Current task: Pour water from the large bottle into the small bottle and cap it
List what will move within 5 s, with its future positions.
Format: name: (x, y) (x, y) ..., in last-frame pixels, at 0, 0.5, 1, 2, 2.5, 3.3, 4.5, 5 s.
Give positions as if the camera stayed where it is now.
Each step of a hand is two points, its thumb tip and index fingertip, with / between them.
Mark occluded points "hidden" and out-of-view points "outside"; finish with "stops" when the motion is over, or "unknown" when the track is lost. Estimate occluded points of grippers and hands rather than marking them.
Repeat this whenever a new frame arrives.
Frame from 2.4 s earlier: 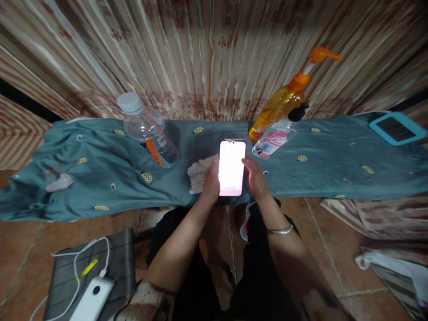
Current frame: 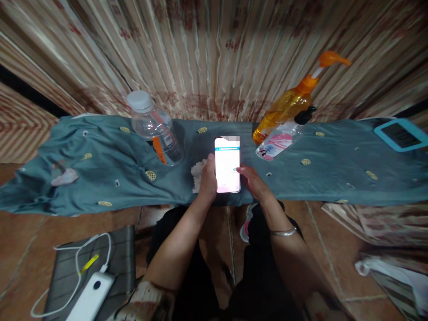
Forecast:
right hand: (235, 167)/(230, 170) (234, 169)/(230, 172) (230, 172)/(224, 172) (229, 176)/(223, 171) (231, 175)/(224, 169) (227, 177)/(222, 173) (226, 176)/(224, 172) (227, 178)/(224, 169)

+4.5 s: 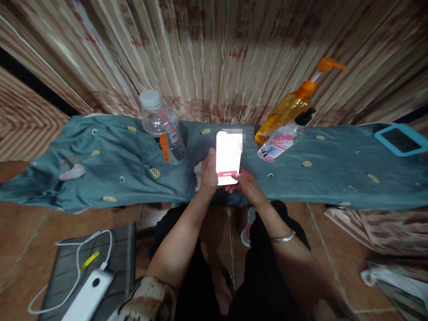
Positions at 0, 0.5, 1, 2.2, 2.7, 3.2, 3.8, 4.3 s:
smartphone: (228, 158) (229, 159) (231, 151) stops
right hand: (229, 174)/(226, 170) (229, 176)/(226, 168) (232, 168)/(230, 163) stops

